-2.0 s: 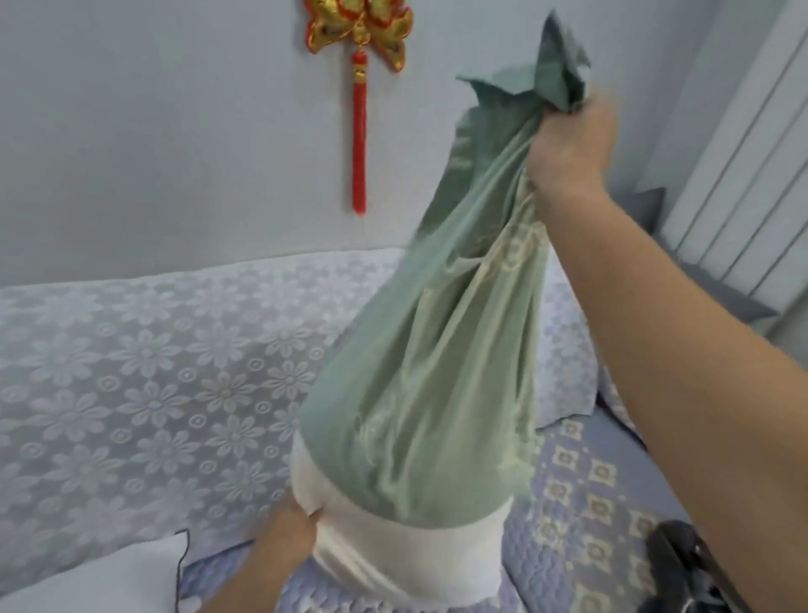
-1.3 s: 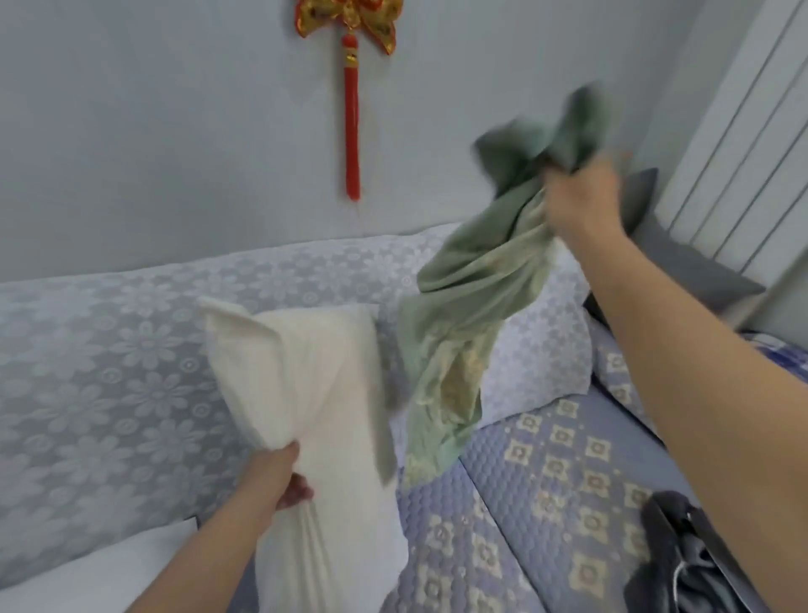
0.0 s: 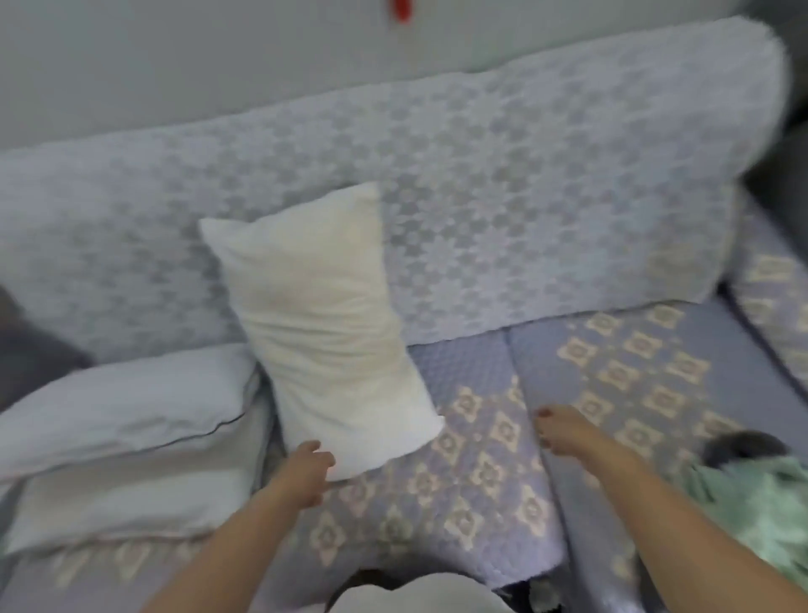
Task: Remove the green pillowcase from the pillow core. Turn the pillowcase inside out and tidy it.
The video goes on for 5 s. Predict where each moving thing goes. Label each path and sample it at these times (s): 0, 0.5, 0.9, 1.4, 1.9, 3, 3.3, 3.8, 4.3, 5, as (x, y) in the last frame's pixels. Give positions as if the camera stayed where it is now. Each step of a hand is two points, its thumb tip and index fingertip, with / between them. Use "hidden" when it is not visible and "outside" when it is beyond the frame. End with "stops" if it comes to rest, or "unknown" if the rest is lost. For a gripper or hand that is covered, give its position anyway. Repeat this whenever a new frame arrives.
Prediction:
white mesh laundry bag with green zipper: hidden outside outside outside outside outside outside outside (94, 490) outside
white mesh laundry bag with green zipper: hidden outside outside outside outside outside outside outside outside (200, 588)
left hand: (331, 465)/(331, 451) (166, 533)/(174, 523) outside outside outside outside outside outside outside (160, 551)/(188, 556)
right hand: (541, 428)/(539, 436) (322, 409)/(320, 413) (180, 459)/(179, 463) (37, 525)/(32, 530) outside outside outside outside outside outside

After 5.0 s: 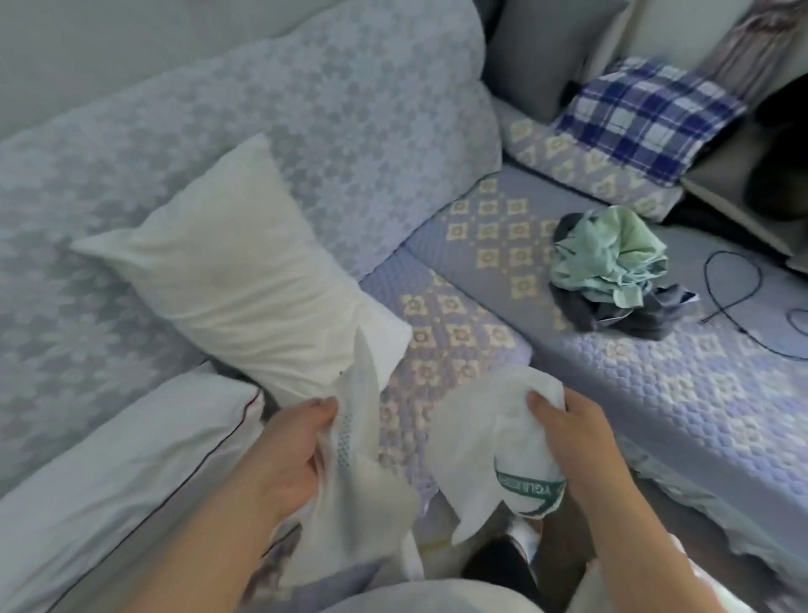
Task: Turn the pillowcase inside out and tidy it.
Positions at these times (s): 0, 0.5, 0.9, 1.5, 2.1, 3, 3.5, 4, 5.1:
white mesh laundry bag with green zipper: (492, 445) (568, 364) (549, 293) (505, 187) stops
white mesh laundry bag with green zipper: (351, 487) (454, 361) (440, 302) (479, 226) (533, 206) (557, 193) (539, 208) (524, 197) (558, 193)
left hand: (334, 409)/(353, 409) (453, 280)/(466, 286) (449, 227)/(455, 234) (510, 134)/(514, 152) (533, 106)/(533, 127) (615, 45)/(616, 86) (492, 111)/(496, 126) (546, 107)/(545, 127) (593, 131)/(604, 142)
right hand: (529, 394)/(519, 405) (599, 273)/(595, 296) (567, 220)/(576, 230) (520, 128)/(498, 135) (568, 104)/(573, 95) (595, 163)/(571, 112) (649, 81)/(608, 131) (640, 90)/(629, 86) (602, 131)/(610, 135)

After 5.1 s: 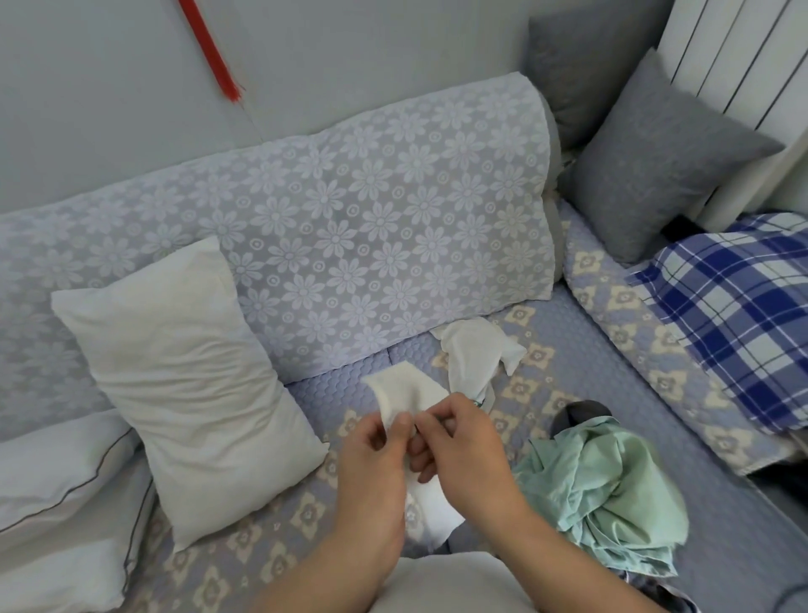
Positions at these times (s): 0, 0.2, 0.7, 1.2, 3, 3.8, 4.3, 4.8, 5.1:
green pillowcase: (606, 493) (606, 493) (606, 493) (606, 493) (606, 493) (606, 493) (596, 497) (578, 523) (588, 448)
white mesh laundry bag with green zipper: (414, 436) (416, 458) (414, 474) (372, 445) (304, 326) (387, 438) stops
left hand: (406, 411)/(405, 436) (390, 395)/(394, 424) (399, 401)/(366, 423) (353, 408)/(340, 395) (213, 312)/(234, 295) (324, 526)/(332, 533) (376, 522)/(386, 523) (584, 536)/(583, 430) (627, 306)/(642, 336)
right hand: (421, 415)/(425, 429) (438, 417)/(442, 434) (489, 441)/(489, 404) (379, 362)/(373, 373) (409, 324)/(408, 320) (501, 576)/(494, 574) (552, 514)/(552, 512) (611, 425)/(594, 450) (715, 269)/(668, 293)

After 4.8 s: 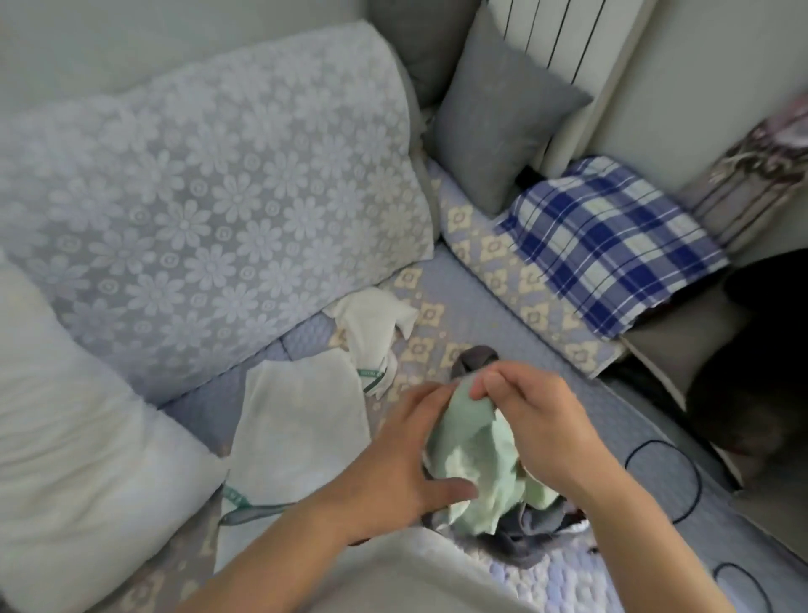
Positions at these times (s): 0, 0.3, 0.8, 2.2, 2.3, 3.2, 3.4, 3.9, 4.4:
green pillowcase: (480, 458) (489, 412) (334, 296) (331, 364) (336, 377) (334, 450) stops
left hand: (479, 478)/(467, 380) (472, 257)/(491, 286) outside (80, 193)/(103, 197) (160, 223)/(175, 220) (202, 552)/(217, 535) (222, 541)/(218, 536) (232, 495)/(223, 507) (254, 499)/(245, 496)
right hand: (488, 370)/(476, 398) (546, 205)/(509, 236) (406, 200)/(375, 198) (419, 186)/(437, 191) (432, 206)/(438, 199) (417, 532)/(419, 530) (433, 506)/(452, 496) (412, 497)/(413, 491) (429, 485)/(429, 482)

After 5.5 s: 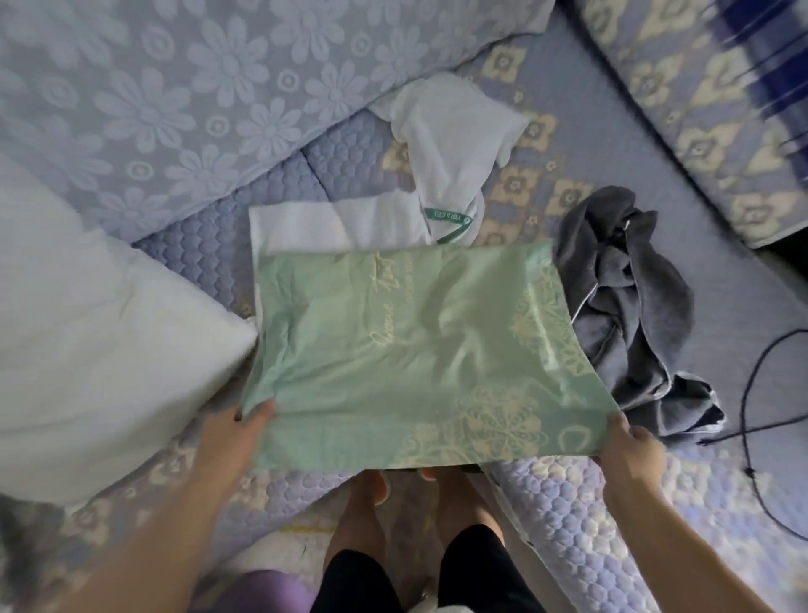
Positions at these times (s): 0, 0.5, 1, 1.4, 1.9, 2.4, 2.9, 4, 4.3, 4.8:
green pillowcase: (423, 360) (449, 374) (460, 600) hidden outside outside hidden (352, 358) (350, 361) (375, 363)
left hand: (279, 399)/(269, 413) (127, 396)/(119, 388) (279, 381)/(296, 338) unknown
right hand: (616, 412)/(601, 438) (731, 361)/(712, 361) (459, 317)/(423, 227) unknown

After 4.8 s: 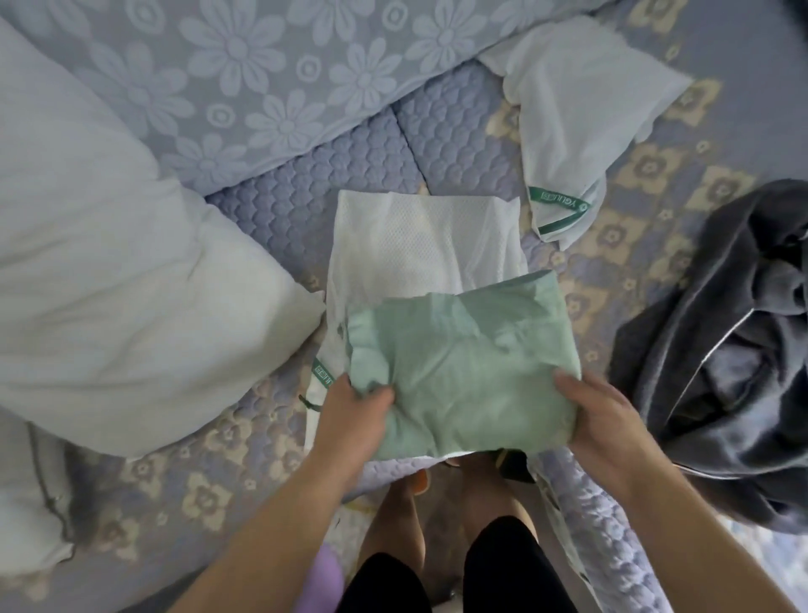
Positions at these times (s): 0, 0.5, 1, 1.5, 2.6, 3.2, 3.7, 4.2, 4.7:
green pillowcase: (461, 373) (568, 530) (611, 527) (513, 545) (438, 372) (371, 386) outside hidden hidden
white mesh laundry bag with green zipper: (423, 272) (423, 272) (423, 272) (431, 326) (400, 313) (403, 389) (159, 531) (424, 495) outside
left hand: (388, 393)/(389, 381) outside (374, 415)/(384, 391) (397, 358)/(387, 371) (370, 392)/(395, 371) (330, 355)/(352, 295) unknown
right hand: (557, 373)/(538, 365) (585, 464)/(516, 467) (628, 520)/(613, 502) (520, 540)/(504, 506) (468, 339)/(454, 318) (426, 380)/(430, 353) (327, 442)/(336, 421) unknown

